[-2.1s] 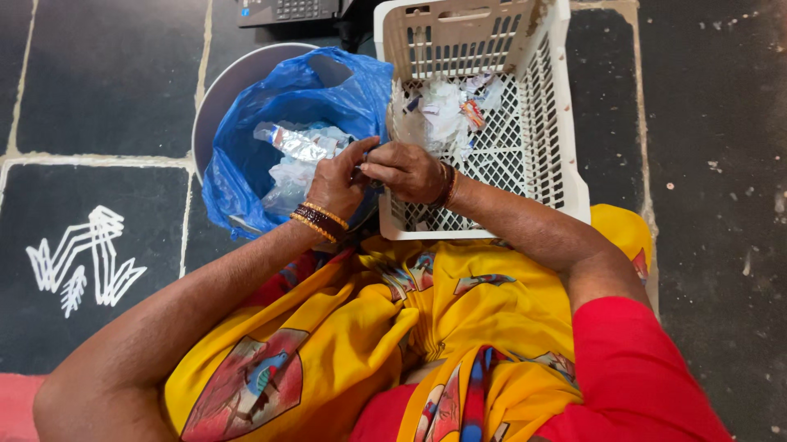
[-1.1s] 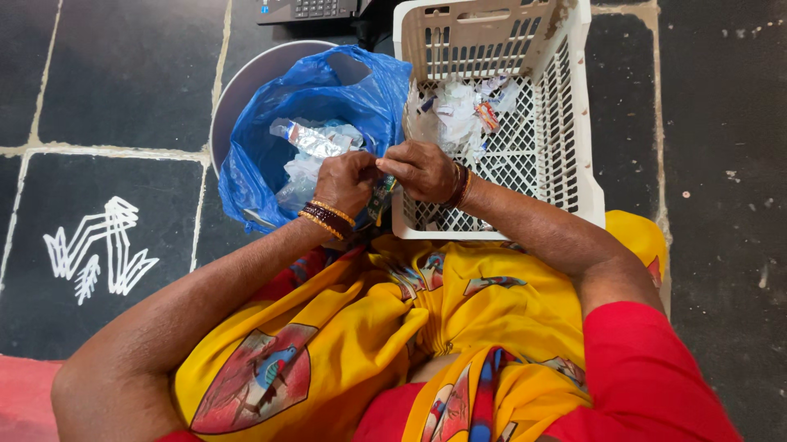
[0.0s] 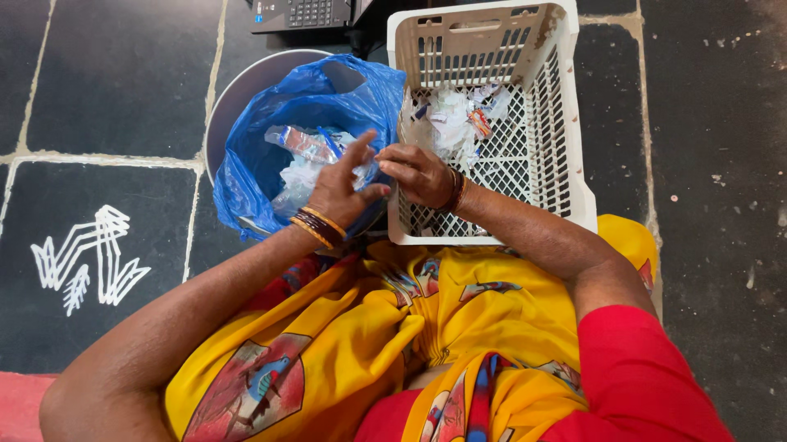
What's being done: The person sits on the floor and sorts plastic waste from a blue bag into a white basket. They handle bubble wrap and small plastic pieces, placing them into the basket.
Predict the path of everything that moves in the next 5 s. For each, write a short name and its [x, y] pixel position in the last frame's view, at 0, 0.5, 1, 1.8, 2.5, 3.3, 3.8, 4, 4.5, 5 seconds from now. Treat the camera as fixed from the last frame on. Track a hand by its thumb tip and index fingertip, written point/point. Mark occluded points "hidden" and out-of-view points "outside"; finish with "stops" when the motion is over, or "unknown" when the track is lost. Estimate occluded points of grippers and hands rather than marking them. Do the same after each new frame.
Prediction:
clear bubble wrap piece: [416, 126] [416, 126] [416, 126] [412, 133] [448, 121] [453, 181] [459, 161] [456, 155] [433, 168] [424, 177]
left hand: [385, 190]/[369, 133] [318, 149]/[303, 111] [417, 247]/[429, 213] [381, 239]/[403, 216] [374, 239]/[405, 216] [424, 177]/[405, 118] [391, 153]/[375, 154] [386, 142]/[373, 148] [375, 139]/[367, 142] [362, 139]/[354, 142]
right hand: [395, 173]/[385, 166] [411, 124]/[410, 113] [431, 190]/[418, 168] [431, 161]/[431, 160] [460, 89]/[459, 81] [433, 151]/[417, 149] [406, 142]/[404, 140] stops

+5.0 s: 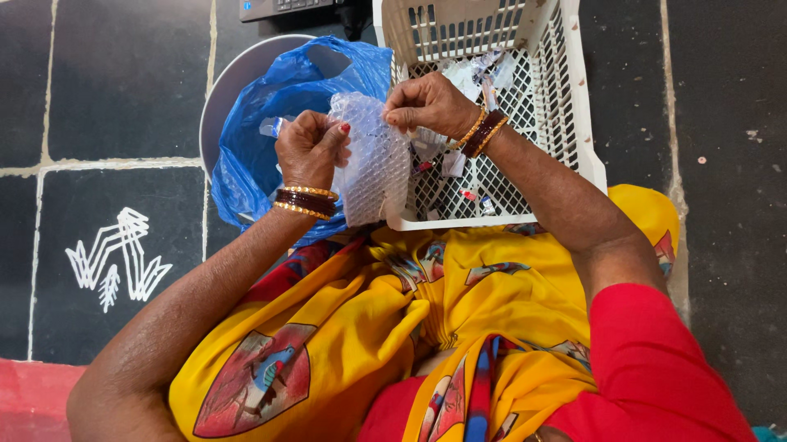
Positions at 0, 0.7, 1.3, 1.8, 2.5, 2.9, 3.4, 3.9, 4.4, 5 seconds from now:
clear bubble wrap piece: [370, 160] [376, 138] [373, 140] [376, 142] [391, 149] [378, 147] [369, 147] [376, 133] [402, 158] [398, 157]
left hand: [345, 124]/[338, 128] [356, 138]/[356, 131] [350, 136]/[349, 130] [353, 137]/[352, 130] [356, 134]/[349, 120] [338, 122]/[335, 123] [330, 114]/[320, 117] [321, 110]/[319, 116] [363, 128]/[362, 120] [357, 121]/[348, 109]
right hand: [391, 117]/[389, 117] [400, 97]/[408, 102] [394, 102]/[391, 102] [394, 101]/[397, 108] [401, 106]/[412, 113] [388, 110]/[386, 108] [385, 144]/[381, 138] [391, 115]/[388, 114] [386, 124]/[382, 117] [384, 124]/[383, 121]

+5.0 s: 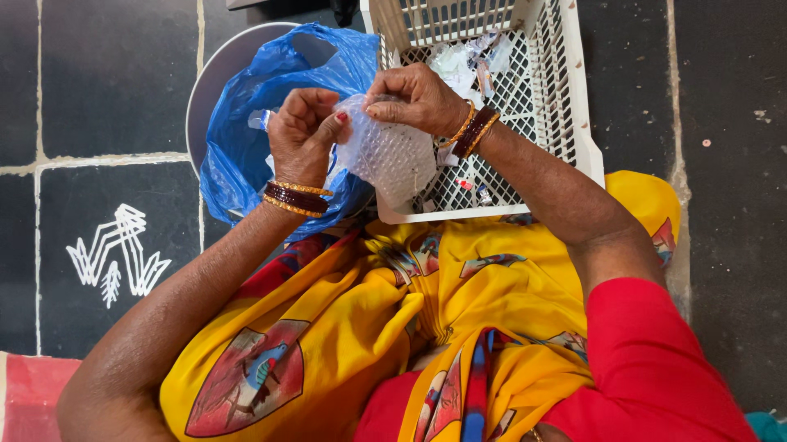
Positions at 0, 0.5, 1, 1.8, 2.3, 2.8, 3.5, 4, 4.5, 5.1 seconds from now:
clear bubble wrap piece: [387, 150] [387, 149] [392, 149] [394, 164] [398, 162] [392, 159] [402, 163] [400, 149] [402, 151] [396, 151]
left hand: [343, 114]/[333, 102] [337, 116]/[321, 104] [357, 120]/[345, 106] [362, 130]/[340, 113] [360, 122]/[337, 104] [345, 118]/[341, 123] [351, 126]/[345, 114] [337, 134]/[337, 109] [351, 125]/[344, 108] [349, 130]/[335, 100]
right hand: [371, 116]/[371, 112] [375, 113]/[376, 112] [371, 124]/[365, 112] [373, 130]/[378, 129] [375, 126]/[371, 122] [371, 124]/[372, 122] [374, 127]/[378, 127] [379, 110]/[386, 112] [378, 120]/[386, 121] [380, 126]/[383, 122]

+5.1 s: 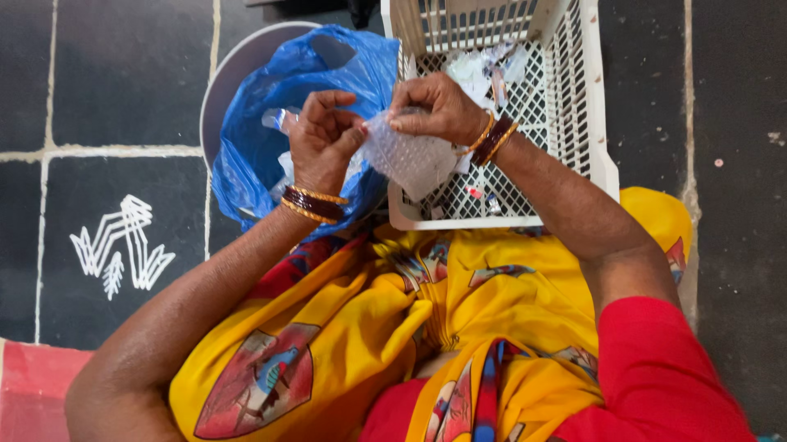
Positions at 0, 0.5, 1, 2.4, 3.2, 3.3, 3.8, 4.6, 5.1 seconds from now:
clear bubble wrap piece: [409, 156] [414, 170] [406, 173] [413, 177] [409, 178] [409, 178] [396, 155] [414, 228] [400, 232]
left hand: [363, 133]/[350, 103] [368, 141]/[360, 112] [366, 143]/[359, 142] [375, 139]/[369, 135] [369, 138]/[369, 143] [371, 138]/[369, 144] [355, 121]/[353, 125] [400, 203]/[385, 192] [379, 191]/[369, 181]
right hand: [395, 130]/[398, 126] [389, 140]/[386, 138] [383, 140]/[385, 137] [387, 138]/[396, 137] [382, 142]/[388, 140] [382, 141]/[389, 139] [382, 125]/[381, 118] [418, 211]/[423, 198] [415, 214]/[427, 207]

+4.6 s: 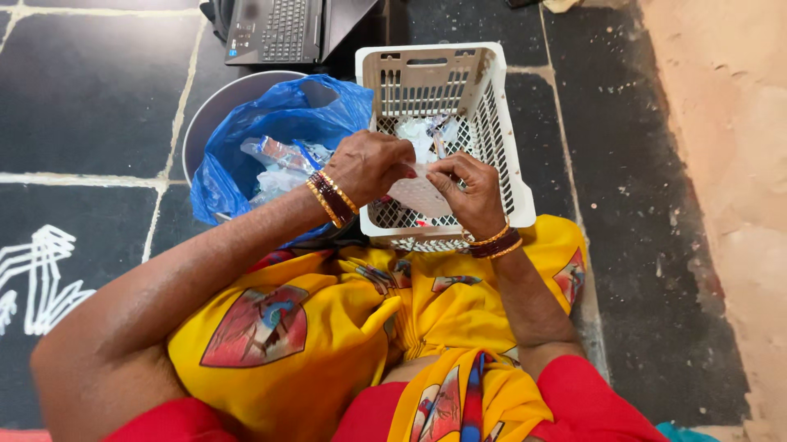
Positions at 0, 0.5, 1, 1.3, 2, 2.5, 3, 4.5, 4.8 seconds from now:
clear bubble wrap piece: [419, 193] [403, 202] [399, 202] [397, 197] [398, 194] [389, 190] [392, 189] [398, 210] [399, 216]
left hand: [413, 172]/[404, 165] [395, 168]/[389, 161] [375, 159]/[377, 161] [371, 155]/[371, 158] [387, 177]/[383, 150] [387, 167]/[377, 162] [382, 179]/[371, 171] [400, 193]/[398, 178] [403, 192]/[399, 185]
right hand: [427, 177]/[431, 170] [422, 182]/[429, 182] [417, 176]/[426, 182] [420, 179]/[426, 181] [422, 184]/[428, 188] [430, 184]/[431, 184] [433, 190]/[435, 184] [418, 192]/[425, 188] [414, 202]/[415, 196]

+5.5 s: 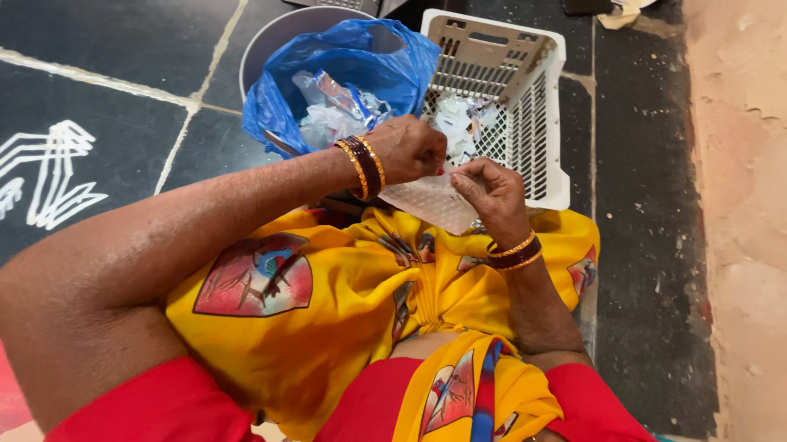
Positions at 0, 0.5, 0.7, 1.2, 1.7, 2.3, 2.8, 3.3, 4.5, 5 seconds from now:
clear bubble wrap piece: [432, 200] [435, 205] [434, 205] [432, 207] [428, 200] [437, 198] [448, 187] [445, 191] [431, 198] [430, 198]
left hand: [439, 171]/[435, 164] [442, 176]/[440, 170] [441, 174]/[437, 171] [444, 172]/[440, 169] [446, 164]/[447, 160] [446, 154]/[439, 158] [445, 150]/[440, 152] [440, 150]/[437, 151] [448, 163]/[446, 156] [444, 167]/[443, 160]
right hand: [454, 179]/[454, 177] [452, 181]/[452, 178] [453, 183]/[451, 179] [451, 181]/[453, 187] [451, 180]/[454, 180] [463, 174]/[462, 174] [477, 171]/[478, 169] [472, 172]/[472, 171] [459, 173]/[459, 177] [459, 174]/[457, 174]

